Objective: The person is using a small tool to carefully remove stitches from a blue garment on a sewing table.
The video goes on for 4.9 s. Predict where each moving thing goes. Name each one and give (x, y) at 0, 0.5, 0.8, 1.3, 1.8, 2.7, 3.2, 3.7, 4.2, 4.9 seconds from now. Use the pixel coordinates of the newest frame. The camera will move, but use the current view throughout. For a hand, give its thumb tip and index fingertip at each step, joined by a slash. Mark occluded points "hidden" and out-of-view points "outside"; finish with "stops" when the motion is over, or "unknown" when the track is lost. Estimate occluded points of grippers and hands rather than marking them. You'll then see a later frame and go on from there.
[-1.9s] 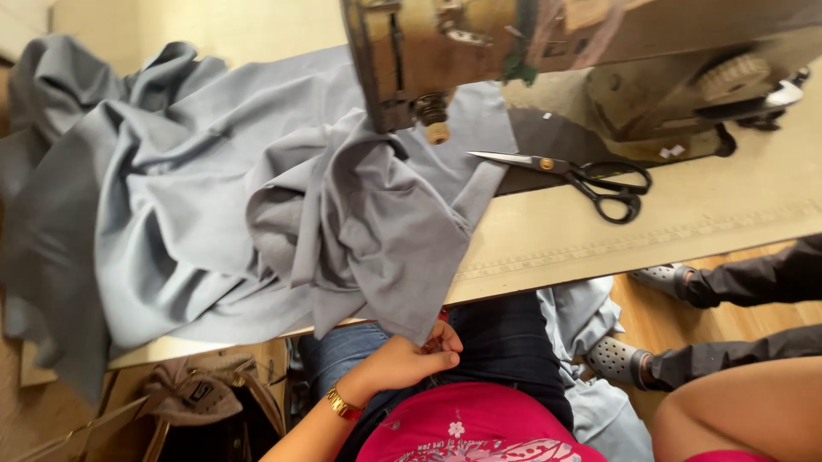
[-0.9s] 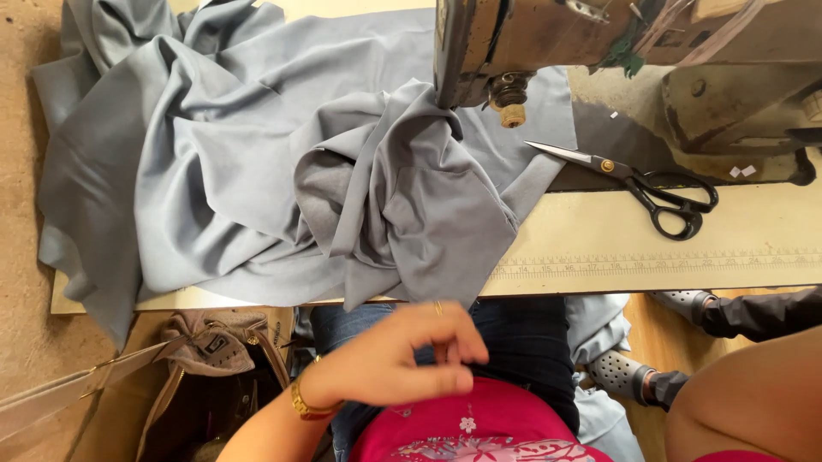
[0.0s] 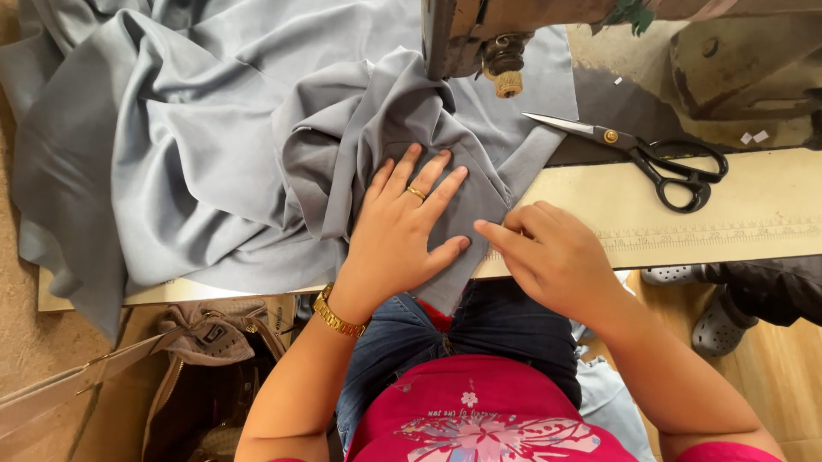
black-handled scissors: (637, 146) (637, 146) (637, 146) (637, 146) (637, 146) (631, 228) (568, 283) (567, 275) (596, 215) (566, 264)
blue-grey satin garment: (298, 148) (298, 150) (298, 150) (287, 156) (285, 162) (287, 145) (287, 140) (284, 142) stops
left hand: (467, 240)/(465, 169) (468, 240)/(466, 170) (467, 241)/(465, 170) (433, 256)/(440, 181) (485, 218)/(446, 208) (450, 193)/(446, 189) (449, 192)/(442, 191) (448, 195)/(449, 198) (402, 182)/(407, 190) (418, 188)/(422, 192)
right hand: (504, 237)/(478, 225) (524, 258)/(522, 266) (513, 232)/(497, 220) (534, 235)/(535, 231) (475, 194)/(470, 193) (540, 192)/(539, 174) (494, 234)/(466, 188) (484, 229)/(465, 182) (490, 171)/(496, 159) (478, 204)/(448, 166)

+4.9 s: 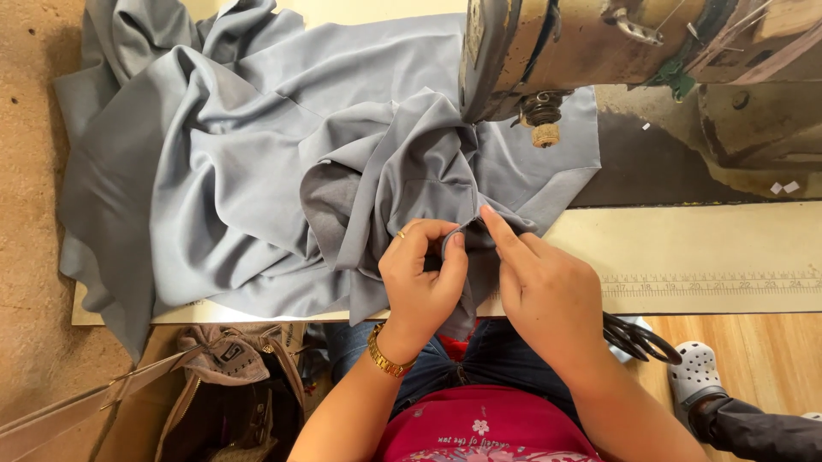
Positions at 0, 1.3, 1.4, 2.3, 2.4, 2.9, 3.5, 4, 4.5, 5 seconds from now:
black-handled scissors: (601, 316) (615, 321) (609, 312) (607, 313) (607, 310) (602, 306) (604, 261) (616, 271) (604, 332) (608, 332)
left hand: (453, 231)/(457, 235) (453, 236)/(460, 243) (452, 238)/(459, 245) (450, 226)/(458, 230) (451, 225)/(458, 232) (454, 229)/(462, 233) (443, 246)/(448, 251) (454, 225)/(462, 221) (461, 237)/(473, 228) (461, 239)/(472, 230)
right hand: (511, 249)/(483, 210) (514, 258)/(493, 219) (499, 252)/(508, 201) (511, 243)/(482, 202) (512, 238)/(481, 199) (509, 236)/(480, 196) (492, 213)/(496, 200) (504, 222)/(500, 220) (509, 260)/(481, 220) (512, 263)/(480, 221)

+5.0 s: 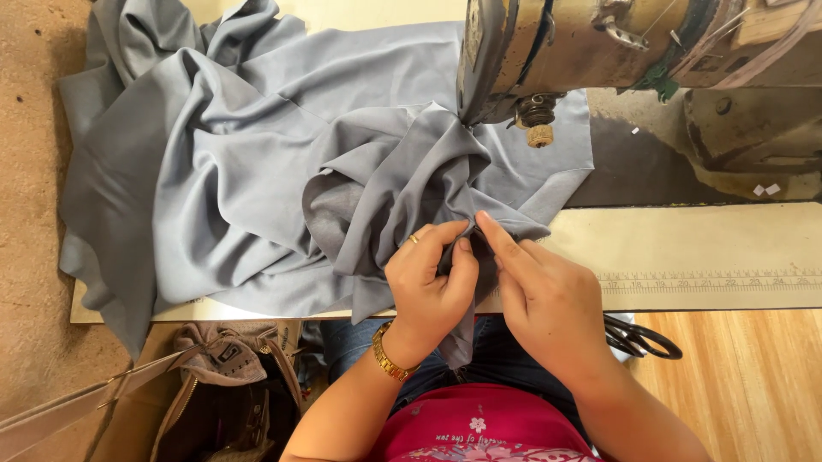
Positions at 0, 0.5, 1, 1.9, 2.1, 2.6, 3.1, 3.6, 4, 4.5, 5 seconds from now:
black-handled scissors: (600, 317) (607, 303) (619, 269) (612, 342) (621, 345) (678, 337) (628, 279) (632, 273) (637, 334) (644, 321) (613, 267)
left hand: (459, 234)/(470, 225) (462, 243)/(476, 237) (474, 250)/(482, 269) (481, 285)/(470, 281) (478, 284)/(471, 283) (482, 282)/(481, 278) (489, 265)/(481, 261) (460, 248)/(457, 246) (476, 262)/(473, 262) (480, 265)/(478, 265) (459, 255)/(455, 259)
right hand: (508, 257)/(478, 216) (499, 247)/(494, 203) (508, 247)/(494, 244) (524, 304)/(503, 263) (529, 305)/(501, 267) (545, 303)/(504, 262) (502, 275)/(507, 263) (527, 252)/(516, 206) (539, 274)/(496, 240) (524, 263)/(503, 233) (512, 230)/(513, 231)

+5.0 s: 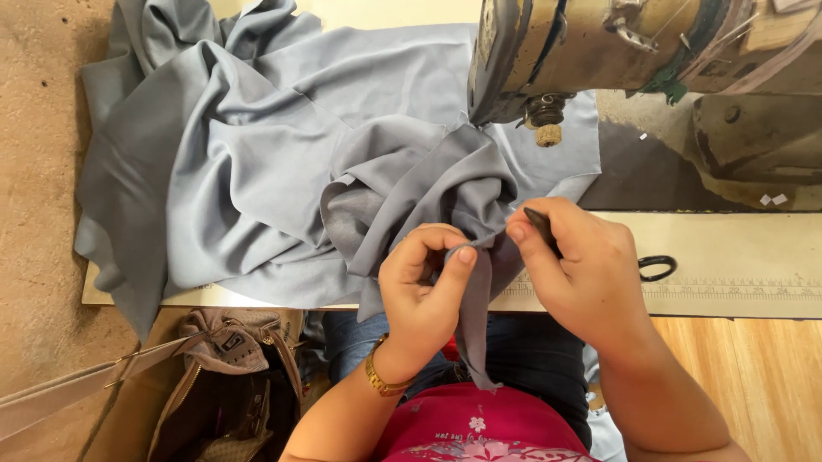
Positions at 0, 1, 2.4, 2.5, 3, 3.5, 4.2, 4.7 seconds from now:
black-handled scissors: (619, 264) (642, 319) (587, 269) (591, 265) (604, 267) (589, 319) (594, 297) (591, 272)
left hand: (467, 247)/(463, 251) (493, 252)/(488, 251) (371, 122)/(356, 36) (403, 148)/(395, 144) (449, 241)/(456, 235) (455, 239)/(460, 238) (456, 242)/(461, 241) (453, 240)/(443, 219)
right hand: (520, 226)/(520, 227) (543, 256)/(505, 226) (479, 252)/(506, 261) (483, 244)/(507, 253) (500, 226)/(500, 204) (495, 258)/(475, 230) (504, 243)/(495, 222) (491, 228)/(493, 222)

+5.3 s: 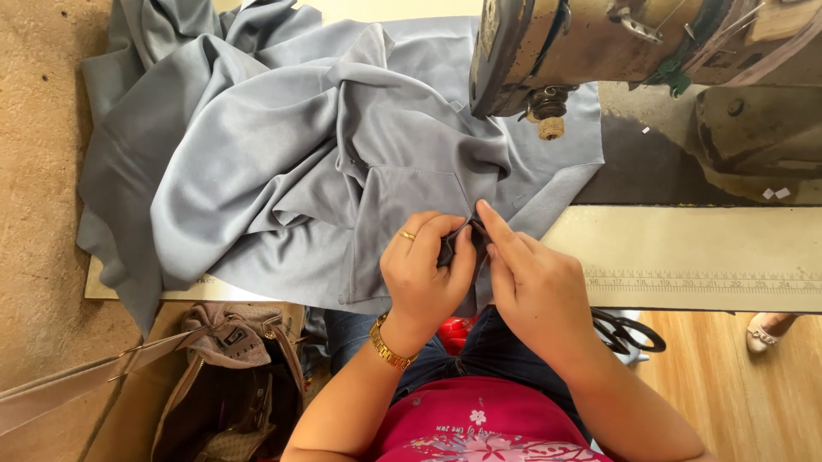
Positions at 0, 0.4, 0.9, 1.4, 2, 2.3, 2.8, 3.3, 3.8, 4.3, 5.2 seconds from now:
black-handled scissors: (588, 311) (584, 314) (585, 305) (591, 265) (589, 305) (583, 302) (586, 288) (594, 267) (591, 300) (583, 308) (593, 312)
left hand: (462, 223)/(462, 224) (462, 223)/(463, 225) (464, 226)/(467, 229) (429, 214)/(429, 218) (455, 214)/(458, 217) (461, 219)/(461, 221) (462, 218)/(466, 219) (464, 215)/(444, 199) (455, 203)/(455, 204) (465, 203)/(465, 210) (474, 208)/(475, 216)
right hand: (501, 245)/(478, 204) (497, 245)/(475, 210) (500, 243)/(479, 208) (487, 215)/(495, 211) (495, 238)/(470, 200) (493, 238)/(471, 200) (506, 227)/(479, 201) (492, 214)/(500, 209) (497, 232)/(474, 192) (502, 235)/(486, 190) (513, 237)/(497, 192)

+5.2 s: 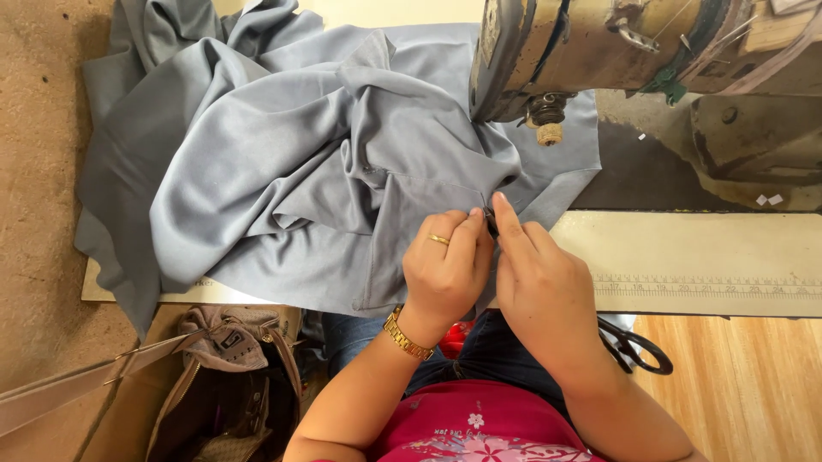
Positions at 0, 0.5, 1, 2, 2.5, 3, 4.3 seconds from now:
black-handled scissors: (591, 317) (590, 316) (592, 314) (605, 296) (588, 303) (587, 300) (604, 288)
left hand: (473, 213)/(474, 222) (481, 213)/(482, 222) (477, 213)/(480, 218) (460, 210)/(463, 208) (465, 213)/(468, 221) (467, 211)/(469, 219) (450, 216)/(450, 214)
right hand: (511, 242)/(496, 198) (513, 238)/(500, 195) (511, 238)/(493, 196) (526, 233)/(506, 185) (504, 230)/(481, 195) stops

